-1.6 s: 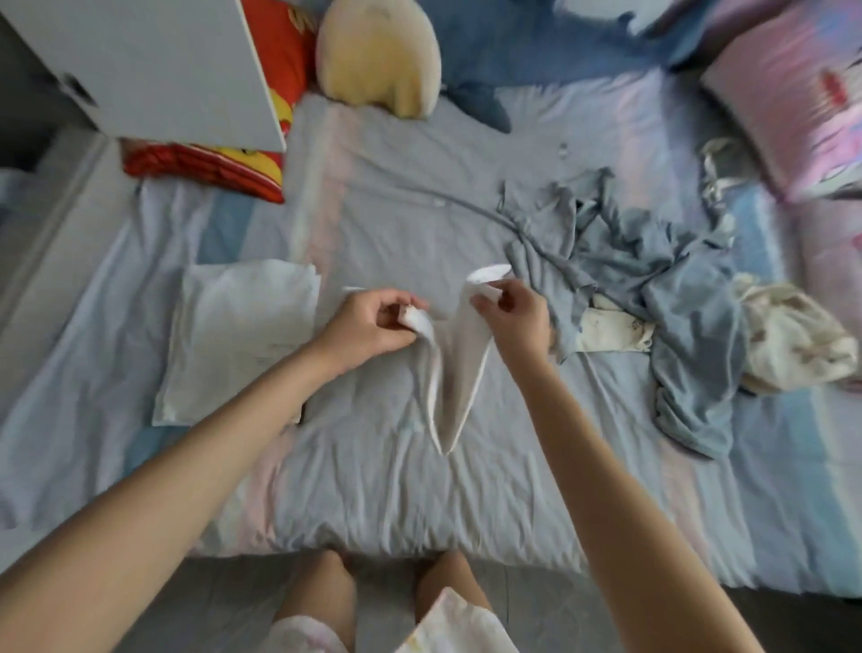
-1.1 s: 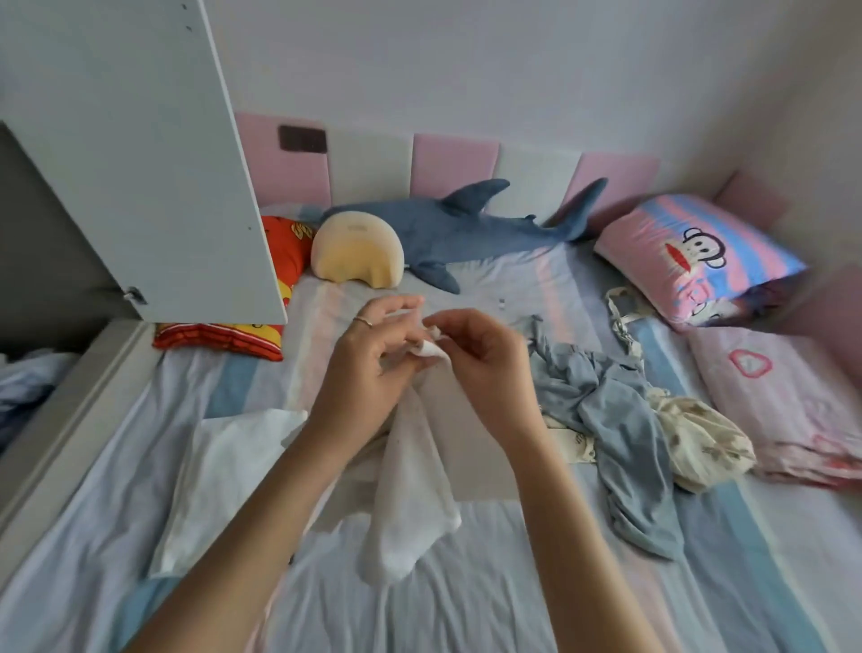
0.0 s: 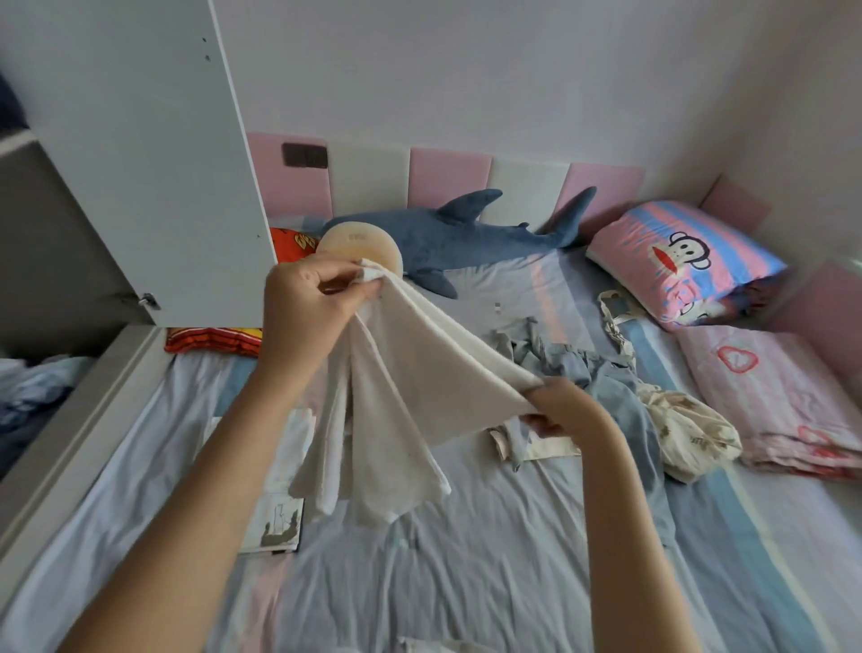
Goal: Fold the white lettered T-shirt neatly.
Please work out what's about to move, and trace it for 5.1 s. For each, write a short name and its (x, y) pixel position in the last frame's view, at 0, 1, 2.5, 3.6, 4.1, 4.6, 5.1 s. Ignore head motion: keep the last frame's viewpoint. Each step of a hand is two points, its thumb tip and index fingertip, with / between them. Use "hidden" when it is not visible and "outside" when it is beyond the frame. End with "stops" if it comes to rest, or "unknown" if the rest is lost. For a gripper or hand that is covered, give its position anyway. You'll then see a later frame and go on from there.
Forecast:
white T-shirt: (404, 384) (393, 405) (387, 548) (392, 541) (388, 525) (389, 531) (344, 434)
left hand: (380, 275)/(374, 259) (299, 314)/(299, 302) (314, 611)/(306, 625) (363, 540)/(357, 516) (378, 540)/(378, 510) (335, 593)/(321, 586) (295, 414)/(296, 413)
right hand: (534, 404)/(519, 409) (526, 314)/(505, 317) (342, 468)/(344, 461) (363, 476)/(360, 455) (394, 542)/(399, 512) (420, 582)/(443, 563) (358, 416)/(356, 396)

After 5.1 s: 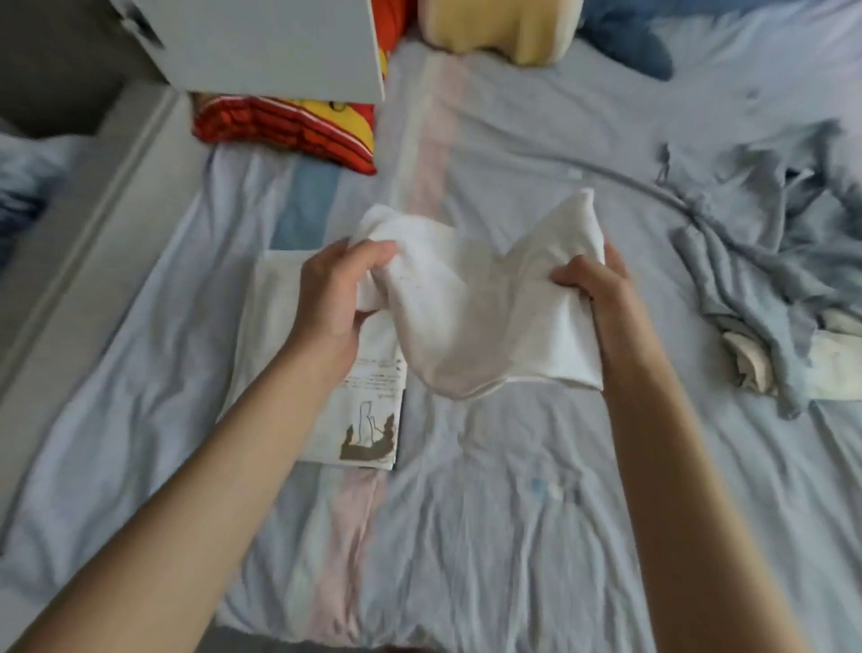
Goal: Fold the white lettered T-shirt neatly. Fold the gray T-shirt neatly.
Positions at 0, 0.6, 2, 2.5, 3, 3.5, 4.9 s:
white T-shirt: (485, 310) (345, 332) (336, 354) (327, 349) (351, 311) stops
gray T-shirt with yellow lettering: (734, 256) (734, 256) (734, 256) (734, 256) (734, 256) (751, 327) hidden
left hand: (403, 265)/(405, 261) (232, 399)/(227, 404) (192, 424)/(174, 420) (356, 428)/(318, 385) (639, 521)/(625, 408) (665, 460)/(609, 407) unknown
right hand: (552, 286)/(551, 236) (387, 377)/(390, 374) (398, 325)/(399, 335) (424, 451)/(415, 388) (749, 424)/(769, 381) (710, 431)/(681, 417) unknown

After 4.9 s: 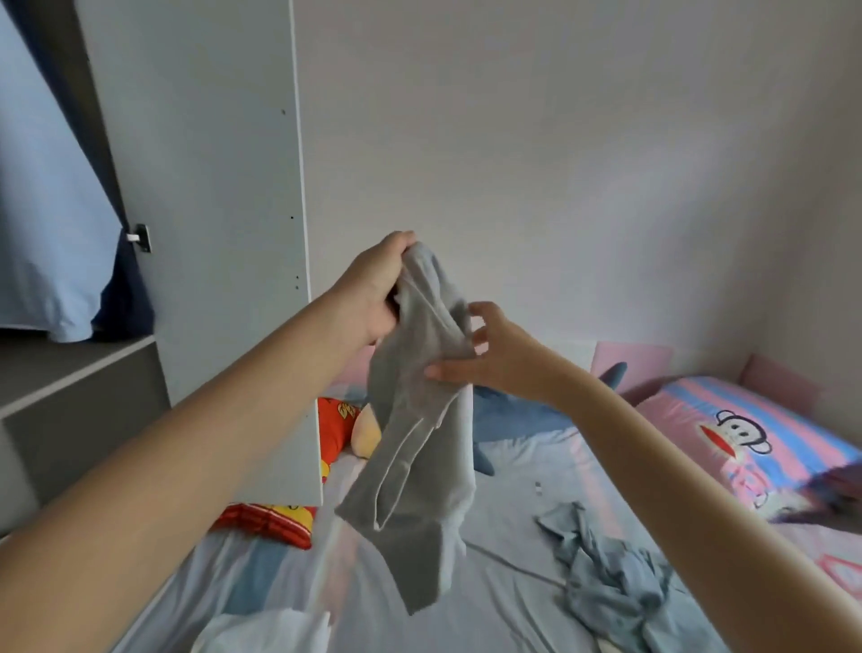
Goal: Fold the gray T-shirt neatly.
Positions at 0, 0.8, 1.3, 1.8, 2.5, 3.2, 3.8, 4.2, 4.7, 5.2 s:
gray T-shirt with yellow lettering: (420, 431) (414, 453) (367, 513) (386, 446) (436, 516) outside outside outside outside outside
left hand: (416, 241)/(422, 259) (461, 343)/(463, 316) (419, 377)/(429, 361) (384, 389)/(372, 372) (316, 455)/(319, 466) (336, 544)/(355, 520) outside outside outside outside
right hand: (430, 367)/(458, 321) (461, 304)/(438, 312) (392, 390)/(389, 353) (447, 357)/(480, 355) (548, 438)/(550, 447) (600, 603)/(587, 591) outside outside outside outside

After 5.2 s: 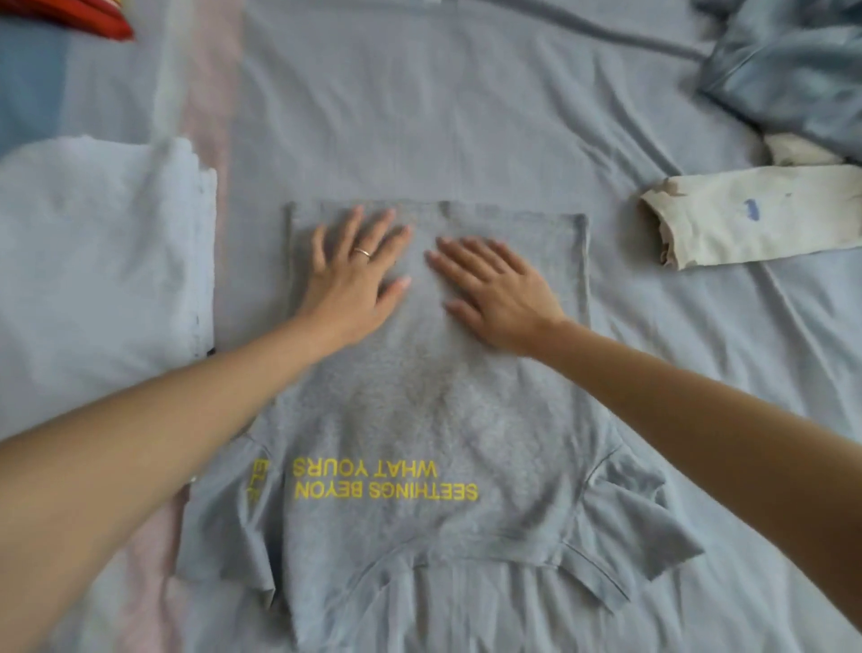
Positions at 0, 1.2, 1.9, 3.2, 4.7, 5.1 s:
gray T-shirt with yellow lettering: (438, 390) (431, 396) (433, 399) (429, 388) (419, 379) (426, 373)
left hand: (402, 272)/(400, 221) (644, 548)/(616, 504) (515, 492)/(525, 430) (539, 565)/(487, 415) (290, 458)/(328, 425) (315, 430)/(321, 417)
right hand: (456, 294)/(445, 244) (614, 459)/(614, 427) (583, 442)/(589, 428) (512, 484)/(512, 420) (386, 501)/(396, 481) (387, 504)/(393, 489)

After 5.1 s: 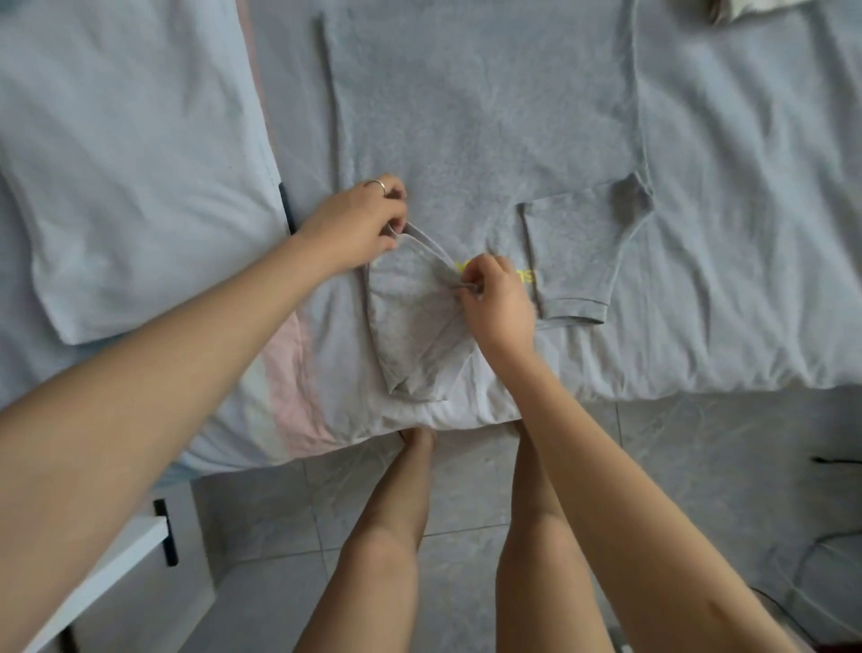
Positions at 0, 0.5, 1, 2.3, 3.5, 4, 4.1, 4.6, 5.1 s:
gray T-shirt with yellow lettering: (485, 168) (487, 169) (487, 170) (503, 260) (508, 242) (510, 246) (512, 245) (483, 225) (434, 239)
left hand: (390, 239)/(393, 227) (415, 219)/(408, 212) (414, 232)/(416, 217) (448, 395)/(450, 398) (386, 228)/(370, 223) (384, 288)/(377, 293) (388, 292)/(373, 283) (434, 274)/(455, 265) (408, 311)/(391, 312)
right hand: (462, 292)/(466, 280) (484, 270)/(491, 274) (500, 256)/(504, 246) (621, 364)/(593, 371) (637, 260)/(633, 267) (657, 298)/(643, 295) (659, 300)/(652, 282) (538, 259)/(550, 237) (487, 190)/(463, 133)

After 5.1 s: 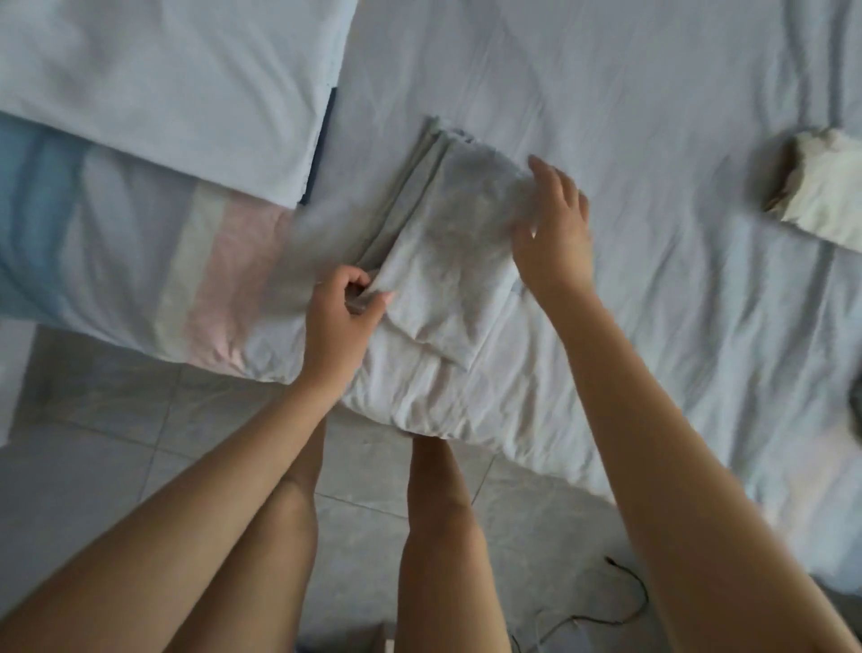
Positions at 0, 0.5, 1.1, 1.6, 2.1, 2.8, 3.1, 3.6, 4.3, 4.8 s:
gray T-shirt with yellow lettering: (451, 242) (446, 239) (434, 244) (449, 241) (456, 238) outside outside (188, 11) (201, 15) (191, 10)
left hand: (388, 292)/(372, 284) (353, 273)/(347, 272) (359, 274)/(357, 233) (404, 278)/(389, 215) (398, 263)/(370, 255) (77, 24)/outside (83, 38)/(53, 41) (40, 90)/(27, 51) (231, 61)/outside (45, 8)/(48, 27)
right hand: (524, 230)/(534, 163) (492, 142)/(486, 126) (463, 150)/(470, 141) (501, 140)/(516, 84) (514, 319)/(548, 290) (279, 66)/(284, 33) (273, 93)/(281, 93) (263, 144)/(301, 119) outside outside

